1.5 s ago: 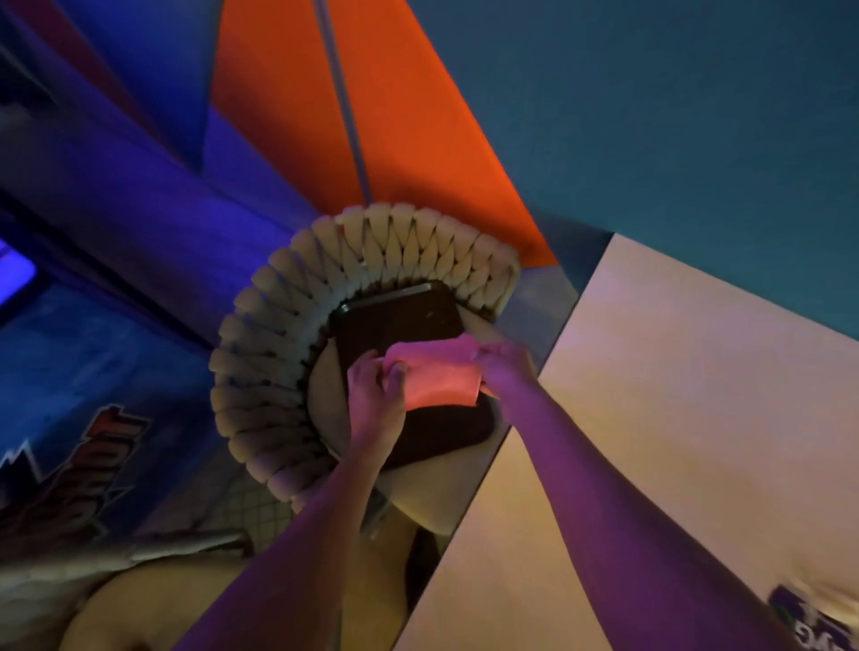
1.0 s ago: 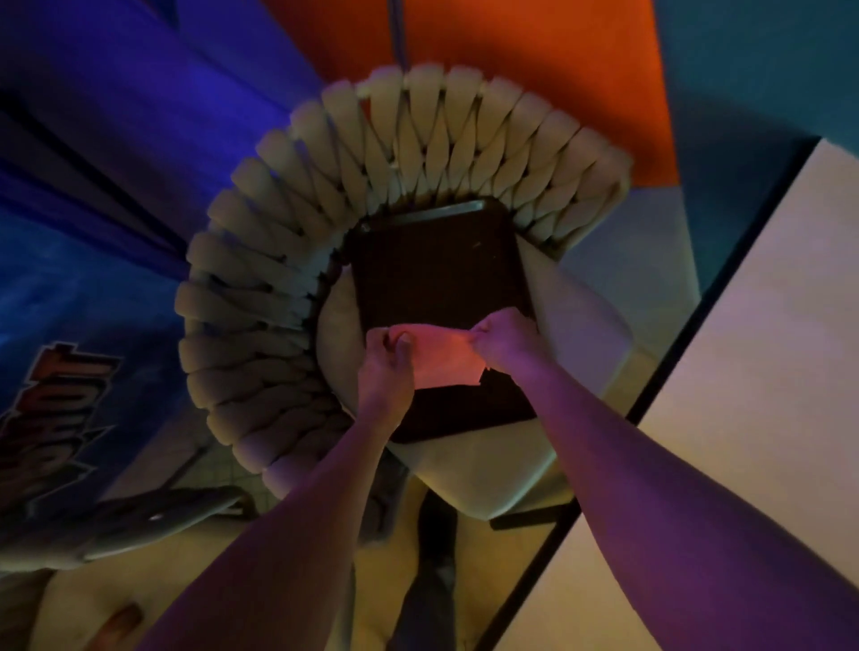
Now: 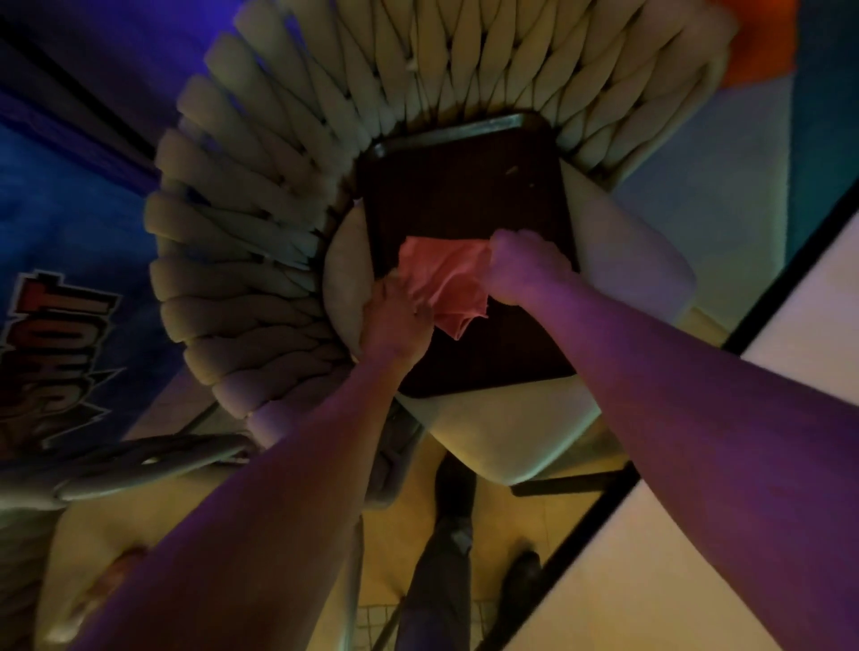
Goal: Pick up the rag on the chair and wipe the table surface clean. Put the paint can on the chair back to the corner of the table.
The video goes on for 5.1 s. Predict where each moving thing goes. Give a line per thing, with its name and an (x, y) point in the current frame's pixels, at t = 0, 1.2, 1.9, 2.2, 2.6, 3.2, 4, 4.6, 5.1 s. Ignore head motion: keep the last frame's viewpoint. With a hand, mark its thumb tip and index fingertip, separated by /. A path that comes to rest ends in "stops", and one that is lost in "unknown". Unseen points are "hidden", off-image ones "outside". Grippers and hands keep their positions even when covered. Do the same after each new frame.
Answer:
left hand: (424, 302)/(396, 276) outside outside outside outside outside outside unknown
right hand: (483, 263)/(495, 247) outside outside outside outside (171, 648)/(211, 594) outside unknown

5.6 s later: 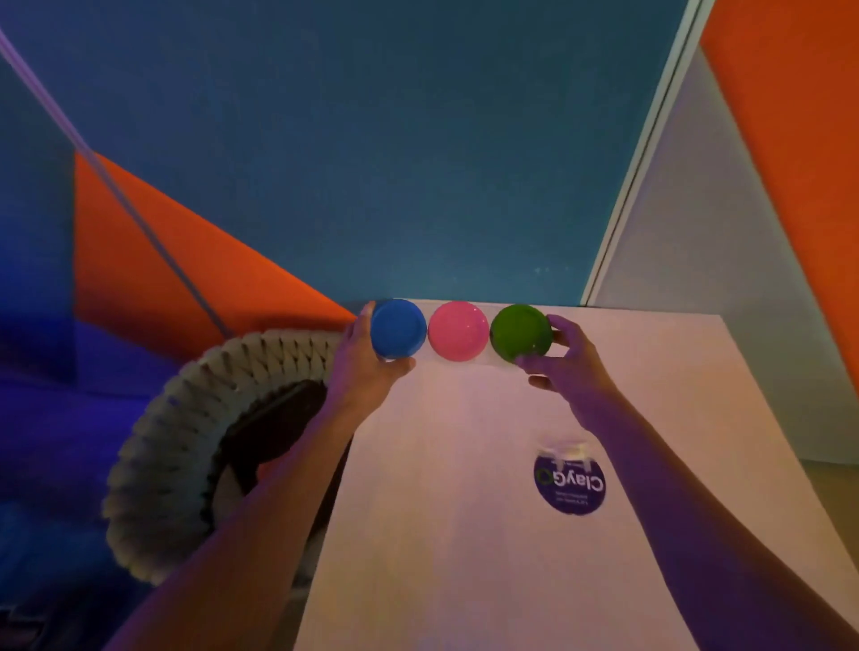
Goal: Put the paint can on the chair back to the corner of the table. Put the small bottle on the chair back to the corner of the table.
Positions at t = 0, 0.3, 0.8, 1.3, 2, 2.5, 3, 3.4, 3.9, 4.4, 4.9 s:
set of three paint cans with blue, pink and green lids: (458, 333) (439, 293) (435, 293) stops
left hand: (412, 365)/(381, 309) (404, 314)/(382, 275) (405, 308)/(395, 284) (402, 305)/(387, 282) (385, 373)/(368, 344) (351, 578)/(321, 528) outside outside outside outside outside
right hand: (513, 361)/(543, 319) (480, 310)/(504, 290) (476, 296)/(487, 289) (471, 292)/(480, 290) (458, 366)/(461, 354) (475, 580)/(465, 533) outside outside outside outside outside

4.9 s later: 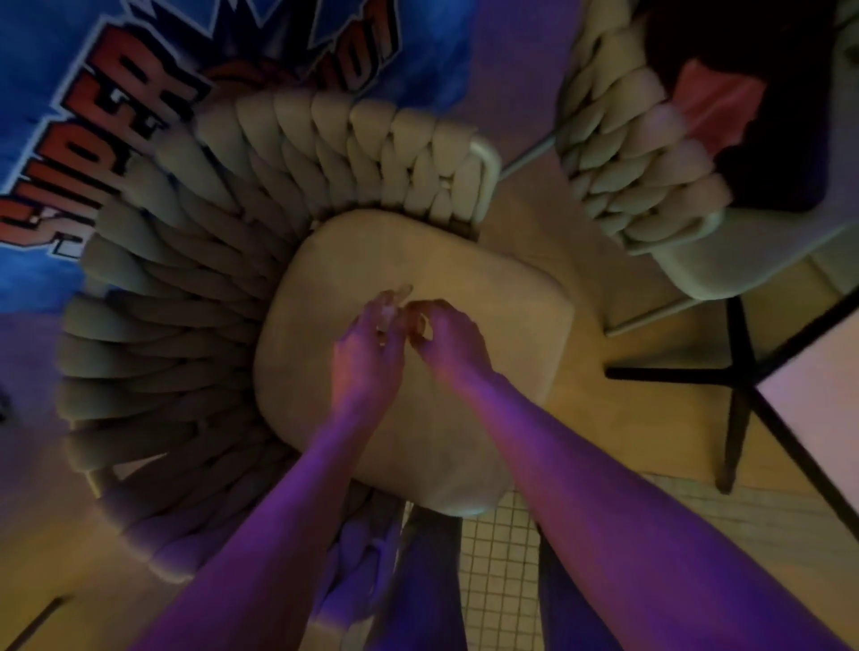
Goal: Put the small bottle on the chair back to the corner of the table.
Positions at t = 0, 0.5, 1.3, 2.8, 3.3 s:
small pump bottle: (401, 315) (730, 400) outside outside outside
left hand: (401, 321)/(390, 298) (806, 441)/(769, 374) unknown
right hand: (411, 331)/(407, 311) (698, 429)/(709, 381) outside outside outside

